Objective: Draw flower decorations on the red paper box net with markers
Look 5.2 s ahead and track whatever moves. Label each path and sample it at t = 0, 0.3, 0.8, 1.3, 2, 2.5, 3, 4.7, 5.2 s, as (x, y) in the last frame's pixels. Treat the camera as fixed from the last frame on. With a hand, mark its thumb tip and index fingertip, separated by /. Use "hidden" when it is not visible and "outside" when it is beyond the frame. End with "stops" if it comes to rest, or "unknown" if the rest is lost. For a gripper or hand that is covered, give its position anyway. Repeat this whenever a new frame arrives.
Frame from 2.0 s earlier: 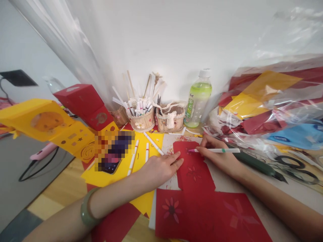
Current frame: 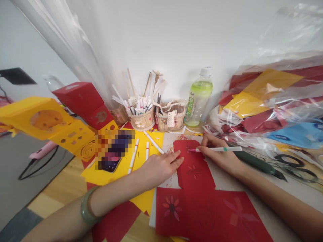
white dual-tip marker (pink and green): (216, 149) (215, 149) (216, 149) (217, 148) (216, 148) (216, 149) (216, 149) outside hidden
left hand: (171, 166)/(180, 159) (172, 166)/(180, 159) (171, 166)/(180, 159) (171, 166)/(180, 159) (170, 166)/(180, 159) (171, 166)/(180, 159) (171, 166)/(180, 159) (152, 162)/(158, 156) unknown
right hand: (199, 146)/(206, 150) (198, 146)/(206, 150) (198, 145)/(205, 150) (199, 144)/(206, 149) (198, 145)/(206, 150) (198, 145)/(205, 150) (198, 145)/(206, 150) (299, 148)/(295, 159) unknown

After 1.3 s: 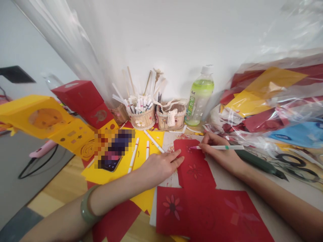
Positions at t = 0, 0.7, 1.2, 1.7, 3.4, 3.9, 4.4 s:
white dual-tip marker (pink and green): (218, 147) (217, 148) (217, 148) (217, 148) outside hidden hidden
left hand: (171, 165)/(181, 158) (171, 165)/(181, 158) (171, 166)/(181, 158) (171, 166)/(181, 158) (152, 162)/(158, 155) unknown
right hand: (199, 143)/(207, 148) (199, 145)/(207, 149) (199, 144)/(206, 149) (199, 144)/(207, 149) (304, 148)/(300, 159) unknown

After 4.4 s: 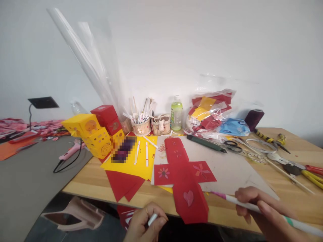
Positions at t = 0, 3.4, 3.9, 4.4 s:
white dual-tip marker (pink and green): (262, 211) (214, 241) (238, 215) (259, 192)
left hand: (163, 217)/(164, 224) (183, 230)/(179, 231) unknown
right hand: (252, 198)/(244, 207) outside/(185, 233) unknown

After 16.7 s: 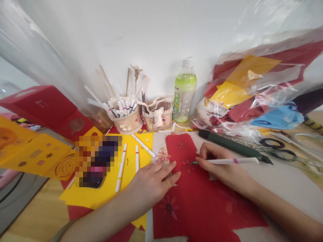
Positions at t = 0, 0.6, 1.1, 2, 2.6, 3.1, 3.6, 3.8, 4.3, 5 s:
white dual-tip marker (pink and green): (226, 161) (225, 162) (226, 161) (227, 160) (229, 159) (228, 160) (224, 161) (224, 161) (239, 150) (234, 157)
right hand: (196, 159)/(207, 164) (196, 159)/(207, 164) (197, 159)/(208, 164) (198, 158)/(210, 163) (199, 157)/(210, 162) (198, 158)/(210, 162) (195, 159)/(207, 164) (195, 159)/(207, 165) (206, 141)/(220, 153) (201, 148)/(215, 158)

